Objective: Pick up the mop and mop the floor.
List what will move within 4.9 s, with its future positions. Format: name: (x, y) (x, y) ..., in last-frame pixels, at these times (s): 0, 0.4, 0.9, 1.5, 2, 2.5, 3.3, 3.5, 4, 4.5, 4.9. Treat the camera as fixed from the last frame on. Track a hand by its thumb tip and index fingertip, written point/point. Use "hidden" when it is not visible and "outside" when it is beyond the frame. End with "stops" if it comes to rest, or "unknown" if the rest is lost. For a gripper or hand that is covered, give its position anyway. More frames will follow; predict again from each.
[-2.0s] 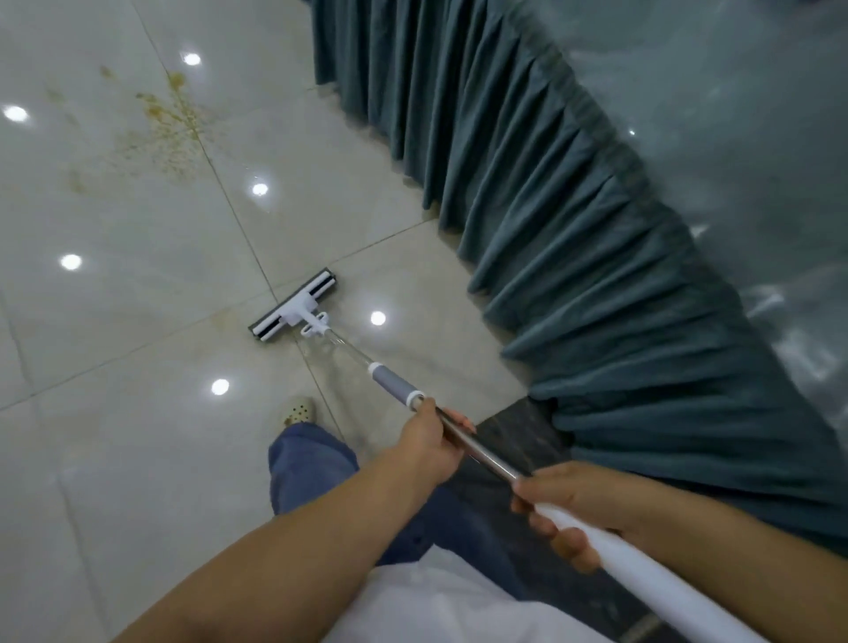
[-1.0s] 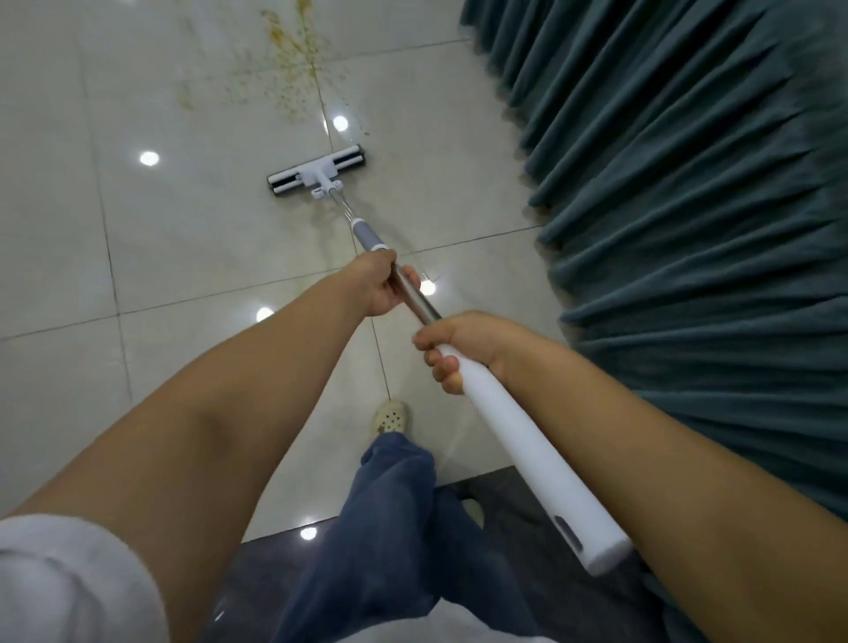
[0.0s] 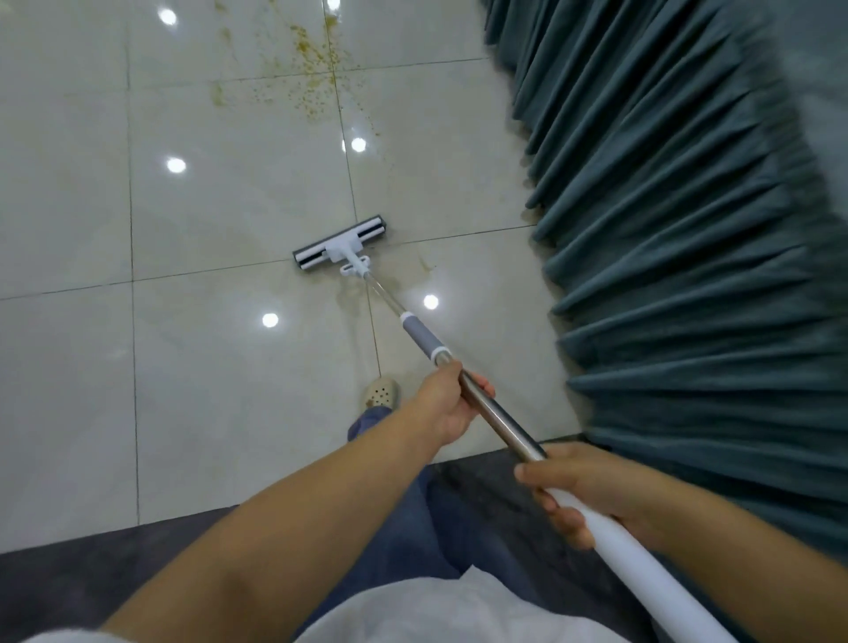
white mop with metal pole: (474, 392) (520, 470) (503, 460) (476, 462) (524, 550) (436, 395) (268, 137) (295, 183) (398, 429) (459, 589) (346, 470)
left hand: (462, 360)/(474, 371) (497, 433)/(510, 448) (465, 397)/(478, 406) (448, 405)/(453, 415) (491, 467)/(493, 481) (414, 336)/(422, 356) (277, 133)/(273, 134) (303, 176)/(300, 177) (397, 388)/(392, 391) (454, 524)/(447, 530) (351, 423)/(343, 427)
right hand: (514, 478)/(542, 490) (565, 545)/(565, 534) (508, 508)/(517, 500) unknown

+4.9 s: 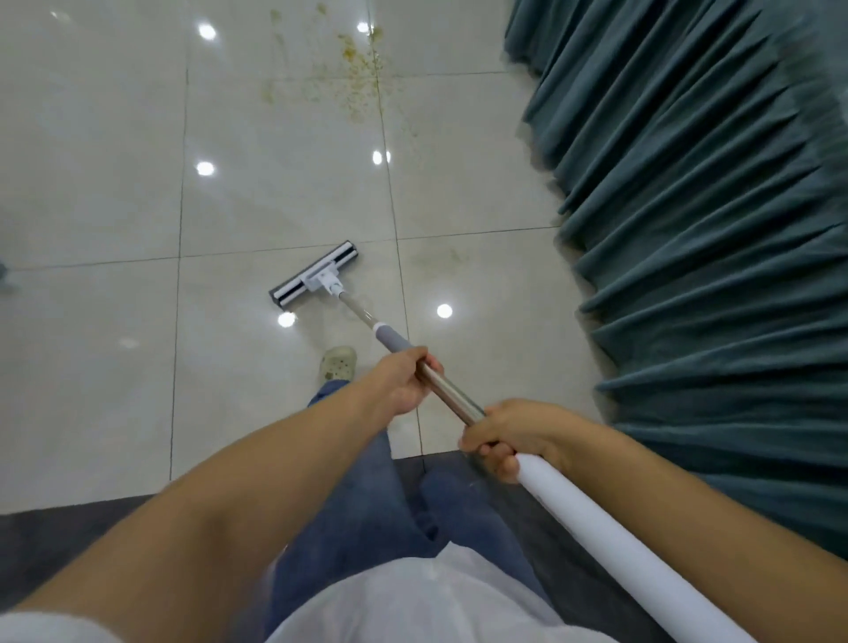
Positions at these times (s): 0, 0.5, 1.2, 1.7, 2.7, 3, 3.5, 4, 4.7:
white mop with metal pole: (437, 383) (266, 172) (346, 171) (535, 394) (519, 141) (495, 70) (562, 96) (574, 26) outside
left hand: (431, 354)/(426, 354) (275, 169)/(268, 163) (350, 174)/(344, 169) (529, 382)/(529, 380) (515, 147)/(513, 140) (493, 81)/(491, 75) (555, 110)/(557, 100) (560, 49)/(563, 37) outside
right hand: (461, 453)/(479, 447) (249, 189)/(257, 181) (346, 183)/(352, 183) (562, 465)/(588, 471) (517, 149)/(529, 145) (493, 61)/(501, 60) (584, 107)/(592, 102) (609, 26)/(613, 22) outside

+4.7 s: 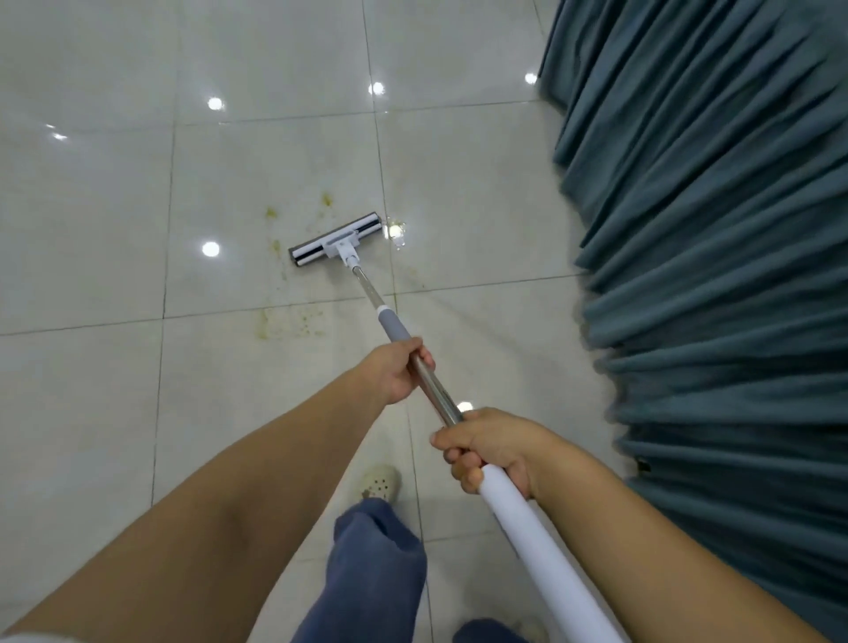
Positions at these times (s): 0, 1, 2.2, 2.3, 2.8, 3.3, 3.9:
white mop with metal pole: (428, 379) (357, 608) outside (152, 556) (99, 294) (185, 461) outside
left hand: (424, 345)/(421, 348) (372, 537)/(367, 546) (233, 565)/(216, 575) (207, 482)/(190, 490) (145, 266)/(138, 271) (223, 415)/(217, 416) (303, 588)/(295, 597)
right hand: (430, 447)/(445, 443) outside outside outside (34, 334)/(39, 334) (122, 542)/(134, 547) outside

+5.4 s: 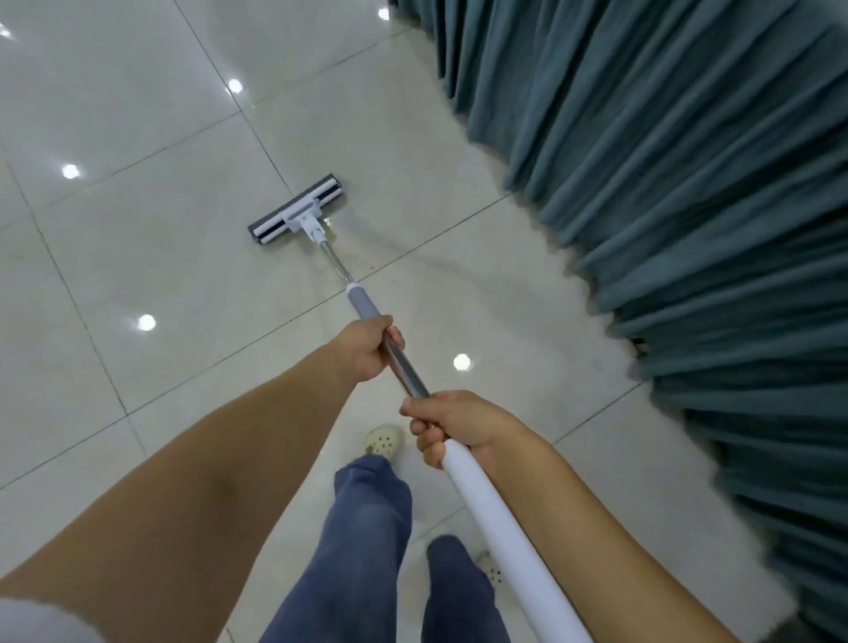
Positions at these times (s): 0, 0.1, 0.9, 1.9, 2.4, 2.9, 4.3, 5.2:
white mop with metal pole: (399, 362) (445, 416) outside (104, 446) (159, 611) outside outside outside
left hand: (395, 325)/(390, 325) (436, 369)/(433, 372) outside (125, 394)/(110, 407) (181, 526)/(165, 545) outside outside outside
right hand: (398, 408)/(404, 416) (453, 478)/(458, 485) outside (81, 530)/(90, 517) outside outside outside outside

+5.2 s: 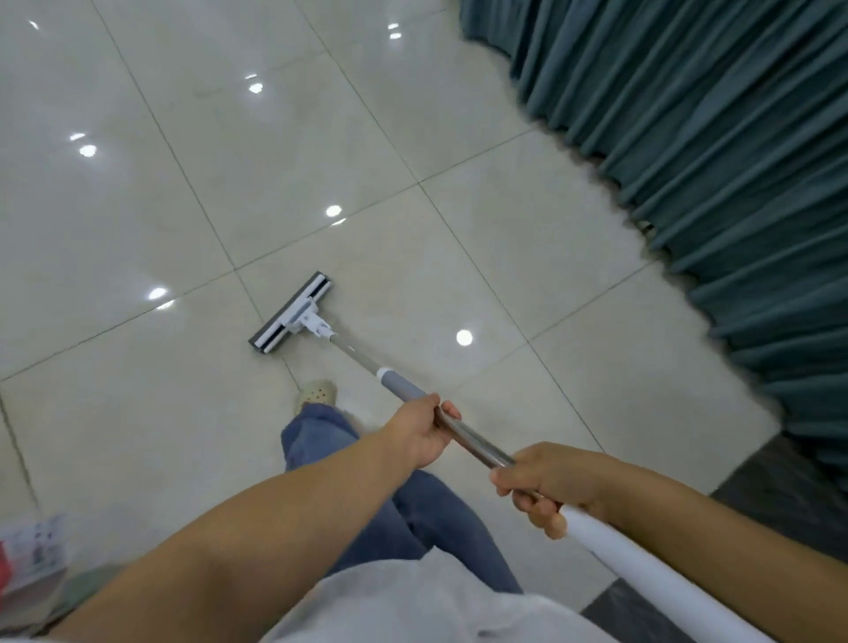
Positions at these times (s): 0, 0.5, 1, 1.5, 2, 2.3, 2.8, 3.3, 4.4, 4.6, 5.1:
white mop with metal pole: (457, 430) (540, 450) (439, 237) (531, 277) (820, 432) outside (736, 237) (674, 139) outside outside (789, 336)
left hand: (443, 402)/(440, 401) (522, 421)/(519, 421) (425, 230)/(423, 228) (503, 265)/(505, 265) (762, 404)/(761, 405) (819, 383)/(815, 383) (691, 230)/(695, 228) (641, 142)/(647, 136) outside outside (728, 326)/(726, 324)
right hand: (492, 488)/(512, 497) (584, 529)/(606, 531) (447, 247)/(458, 253) (561, 283)/(566, 297) outside outside (785, 251)/(795, 251) (705, 142)/(717, 143) outside outside outside

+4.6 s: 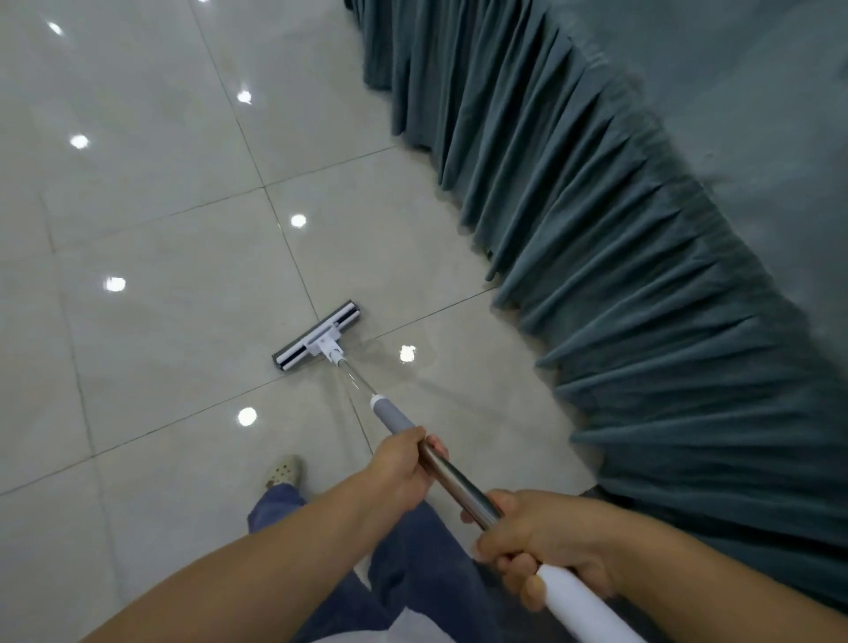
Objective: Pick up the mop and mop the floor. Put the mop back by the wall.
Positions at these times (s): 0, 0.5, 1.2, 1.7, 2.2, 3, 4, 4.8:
white mop with metal pole: (441, 469) (212, 342) outside (9, 368) (103, 639) outside outside outside
left hand: (430, 434)/(427, 432) (228, 330)/(217, 327) outside (29, 345)/(23, 346) (132, 563)/(129, 575) outside outside outside
right hand: (475, 559)/(461, 526) (207, 386)/(212, 372) outside outside outside outside outside unknown

